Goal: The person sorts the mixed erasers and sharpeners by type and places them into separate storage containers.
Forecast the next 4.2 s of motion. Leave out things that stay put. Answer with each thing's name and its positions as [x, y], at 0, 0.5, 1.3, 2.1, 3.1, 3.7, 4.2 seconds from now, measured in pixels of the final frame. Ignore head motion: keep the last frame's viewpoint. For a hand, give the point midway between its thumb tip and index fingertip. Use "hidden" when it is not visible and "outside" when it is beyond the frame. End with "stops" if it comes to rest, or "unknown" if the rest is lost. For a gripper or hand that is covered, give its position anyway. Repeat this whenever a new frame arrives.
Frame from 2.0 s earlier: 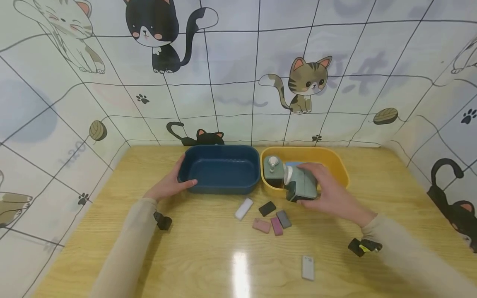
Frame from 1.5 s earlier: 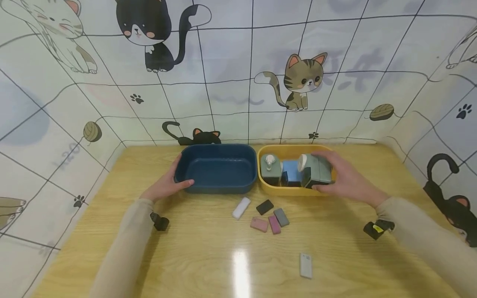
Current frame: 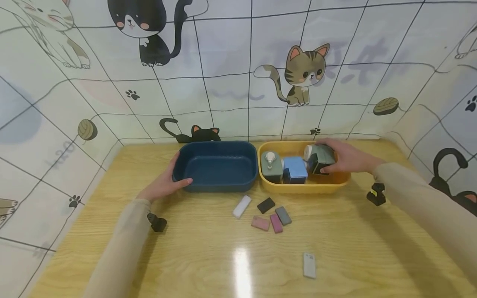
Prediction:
gray-green pencil sharpener: [320, 158] [320, 164] [320, 168] [317, 169] [322, 169] stops
right hand: [321, 158] [319, 162] [318, 161] [314, 177] [309, 230] [308, 257] [310, 265]

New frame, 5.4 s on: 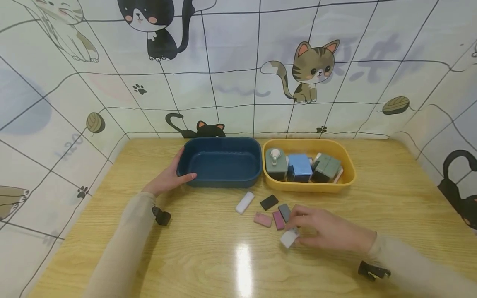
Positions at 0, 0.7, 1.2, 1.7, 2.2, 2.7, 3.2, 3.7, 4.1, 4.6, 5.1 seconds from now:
light gray eraser: [289, 238] [277, 218] [260, 199] [247, 186] [238, 173] [234, 169] [237, 175] stops
right hand: [293, 237] [282, 219] [264, 201] [250, 188] [241, 173] [237, 170] [238, 169] [257, 170] [284, 169] [318, 168] [344, 163]

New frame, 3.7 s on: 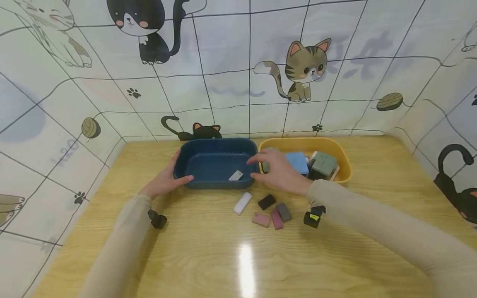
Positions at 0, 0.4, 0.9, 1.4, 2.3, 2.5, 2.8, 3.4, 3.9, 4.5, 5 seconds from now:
long white eraser: [242, 203] [242, 203] [242, 203] [242, 203] [242, 203] [242, 203] [242, 205] [241, 209] [245, 208] [244, 204] [240, 191]
left hand: [189, 163] [189, 162] [192, 164] [217, 182] [251, 205] [252, 206] [250, 206] [248, 210] [252, 208] [252, 204] [249, 192]
right hand: [252, 170] [279, 169] [313, 167] [339, 161] stops

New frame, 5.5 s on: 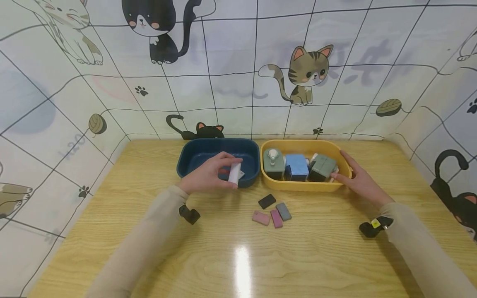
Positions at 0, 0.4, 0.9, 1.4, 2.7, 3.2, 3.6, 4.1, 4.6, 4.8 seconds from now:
long white eraser: [235, 173] [230, 164] [222, 152] [215, 146] [209, 163] stops
left hand: [242, 174] [237, 164] [228, 152] [222, 148] [222, 153] [231, 157] [234, 160] [238, 166] [243, 175] [246, 181]

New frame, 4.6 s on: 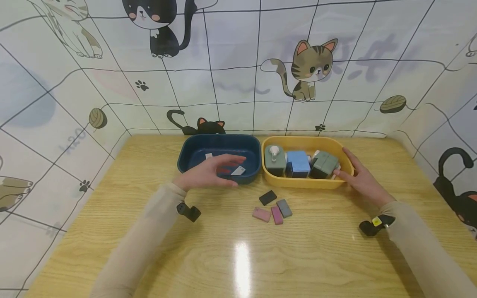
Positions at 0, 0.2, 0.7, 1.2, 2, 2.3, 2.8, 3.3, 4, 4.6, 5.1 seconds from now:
light pink eraser: [262, 214] [262, 214] [262, 214] [262, 214] [262, 214] [262, 214] [262, 214] [261, 213] [262, 213] [260, 208] [259, 200]
left hand: [245, 172] [247, 177] [252, 182] [257, 190] [264, 200] [266, 206] [266, 212] [264, 215] [264, 216] [264, 210] [262, 201]

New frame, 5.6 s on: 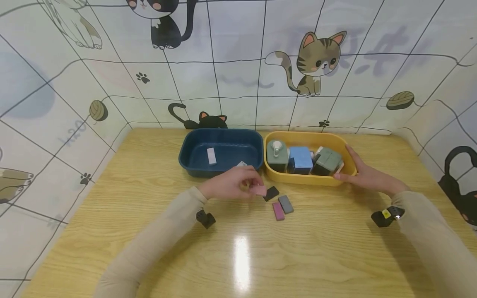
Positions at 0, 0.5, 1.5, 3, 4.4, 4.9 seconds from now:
light pink eraser: [258, 190] [254, 182] [245, 165] [220, 140] [222, 156] [222, 156]
left hand: [261, 192] [258, 185] [248, 166] [223, 138] [226, 144] [229, 148]

